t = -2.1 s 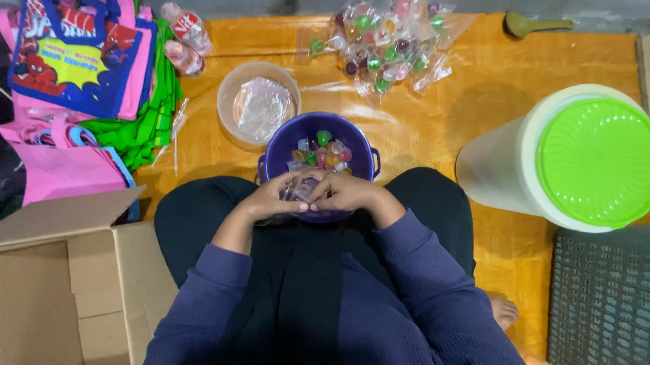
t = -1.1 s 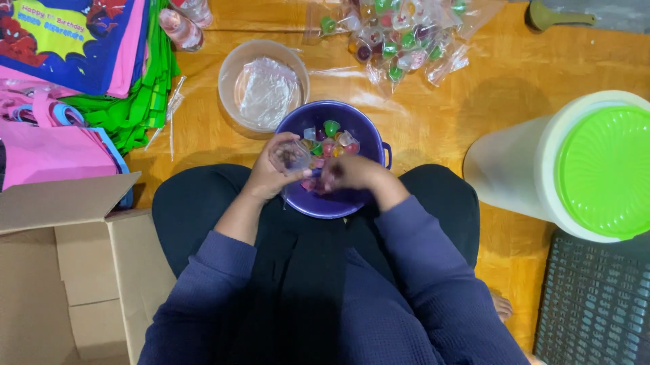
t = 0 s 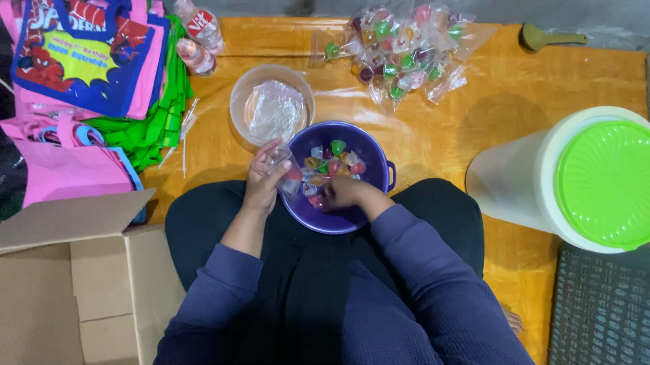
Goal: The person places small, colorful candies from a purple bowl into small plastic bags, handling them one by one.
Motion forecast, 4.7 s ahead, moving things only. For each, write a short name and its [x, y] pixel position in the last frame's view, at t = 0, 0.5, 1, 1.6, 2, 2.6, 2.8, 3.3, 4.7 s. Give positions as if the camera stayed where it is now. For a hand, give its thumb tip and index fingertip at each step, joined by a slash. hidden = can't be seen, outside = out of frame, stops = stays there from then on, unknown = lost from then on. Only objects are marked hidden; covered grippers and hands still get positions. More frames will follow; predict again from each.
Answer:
small clear plastic bag: [286, 172] [291, 169] [300, 178] [299, 184] [295, 180] [305, 194] [306, 191] [317, 174] [310, 178]
green jelly candy: [323, 167] [317, 170] [308, 175] [301, 195] [301, 188] [307, 197] hidden hidden hidden
left hand: [296, 162]/[281, 136] [307, 173]/[292, 143] [320, 187]/[309, 151] [310, 184]/[306, 150] [282, 175]/[291, 150] [309, 191]/[311, 157] [307, 194]/[312, 162] [309, 169]/[311, 164] [308, 167]/[306, 161]
right hand: [325, 208]/[333, 202] [323, 182]/[322, 184] [306, 179]/[302, 164] [345, 167]/[336, 153] [323, 189]/[317, 182] [313, 168]/[306, 164] [321, 200]/[309, 181] [327, 170]/[326, 163] [314, 173]/[314, 167]

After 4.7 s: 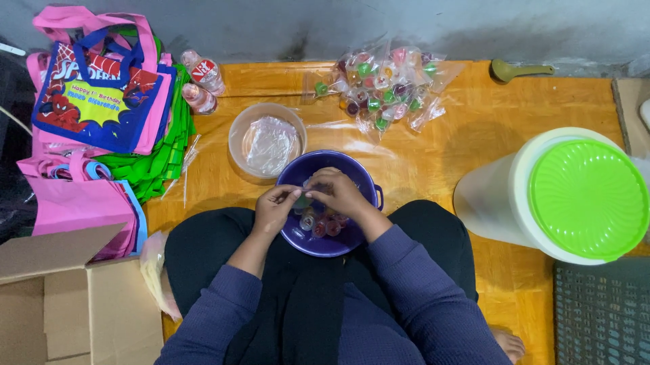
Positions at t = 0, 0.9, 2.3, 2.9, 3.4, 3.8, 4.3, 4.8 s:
small clear plastic bag: [304, 201] [304, 201] [305, 204] [305, 200] [377, 84] [384, 47] stops
pack of clear plastic bags: [156, 272] [156, 272] [156, 272] [156, 272] [156, 272] [154, 245] [153, 227] [194, 168]
left hand: [301, 190]/[299, 186] [299, 192]/[299, 189] [301, 199]/[301, 195] [294, 194]/[295, 190] [173, 231]/[160, 221] [165, 249]/[157, 237] [157, 220]/[144, 192] [182, 173]/[153, 168]
right hand: [306, 195]/[305, 190] [308, 194]/[307, 190] [309, 199]/[308, 196] [320, 194]/[324, 191] [408, 82]/[408, 88] [381, 154]/[380, 150] [378, 160]/[376, 154] [371, 161]/[372, 153]

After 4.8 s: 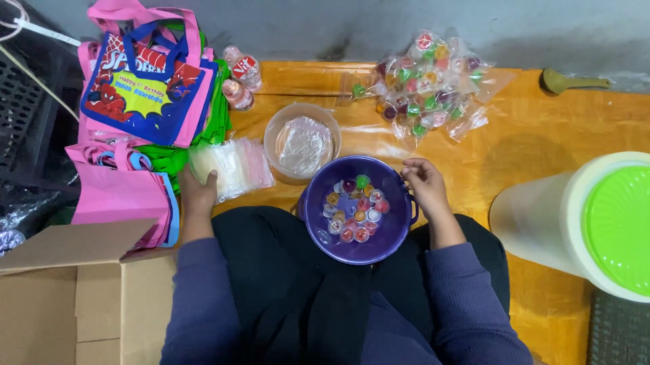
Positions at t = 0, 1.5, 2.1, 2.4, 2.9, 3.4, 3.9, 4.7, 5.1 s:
small clear plastic bag: hidden [310, 142] [306, 141] [307, 135] [322, 173] [297, 164] [313, 198] [350, 204] [345, 236]
left hand: [215, 169]/[188, 162] [292, 150]/[288, 144] [289, 132]/[290, 143] [290, 137]/[283, 124] [307, 162]/[308, 146] [254, 172]/[255, 171] [294, 189]/[294, 183] [328, 212]/[330, 203] [340, 244]/[342, 214]
right hand: [405, 171]/[407, 162] [350, 213]/[346, 208] [350, 214]/[346, 207] [355, 201]/[351, 193] [363, 170]/[363, 151] [350, 160]/[350, 155] [327, 171]/[322, 165] [369, 202]/[367, 204] [367, 226]/[363, 226]

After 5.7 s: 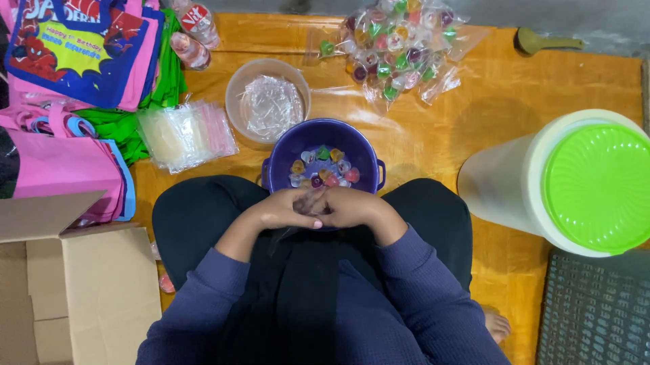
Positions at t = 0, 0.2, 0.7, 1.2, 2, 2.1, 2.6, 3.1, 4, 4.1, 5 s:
small clear plastic bag: [305, 208] [295, 212] [271, 162] [270, 163] [291, 170] [290, 170] [284, 170] [283, 167] [284, 173] [287, 177] [304, 175]
green jelly candy: [323, 153] [323, 153] [323, 153] [323, 153] [323, 153] [323, 153] [323, 153] [313, 152] [283, 177] [284, 177] [295, 178]
left hand: [322, 227]/[319, 207] [317, 220]/[321, 200] [273, 153]/[256, 125] [277, 154]/[260, 125] [302, 185]/[293, 147] [299, 189]/[294, 153] [293, 175]/[282, 148] [292, 173]/[281, 146] [301, 186]/[277, 155] [303, 191]/[274, 160] [289, 170]/[286, 159]
right hand: [314, 223]/[312, 225] [311, 225]/[301, 215] [323, 154]/[319, 138] [287, 174]/[293, 159] [300, 161]/[303, 134] [298, 164]/[291, 142] [332, 177]/[326, 167] [319, 159]/[313, 144] [291, 184]/[287, 161] [290, 204]/[289, 185] [325, 167]/[325, 164]

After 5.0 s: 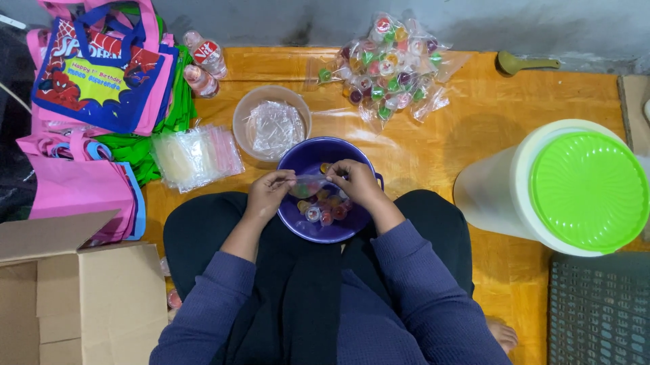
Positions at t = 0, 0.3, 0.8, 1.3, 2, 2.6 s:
small clear plastic bag: [309, 186] [310, 184] [305, 189] [305, 190] [303, 177] [381, 70]
green jelly candy: [301, 190] [301, 187] hidden hidden [289, 182] [361, 70]
left hand: [295, 182]/[292, 172] [293, 179]/[294, 173] [299, 183]/[301, 177] [301, 183]/[302, 180] [274, 168]/[275, 166] [264, 157]/[265, 151]
right hand: [328, 178]/[328, 175] [331, 174]/[331, 172] [309, 182]/[308, 179] [308, 185]/[308, 183] [342, 167]/[344, 167] [409, 82]/[420, 81]

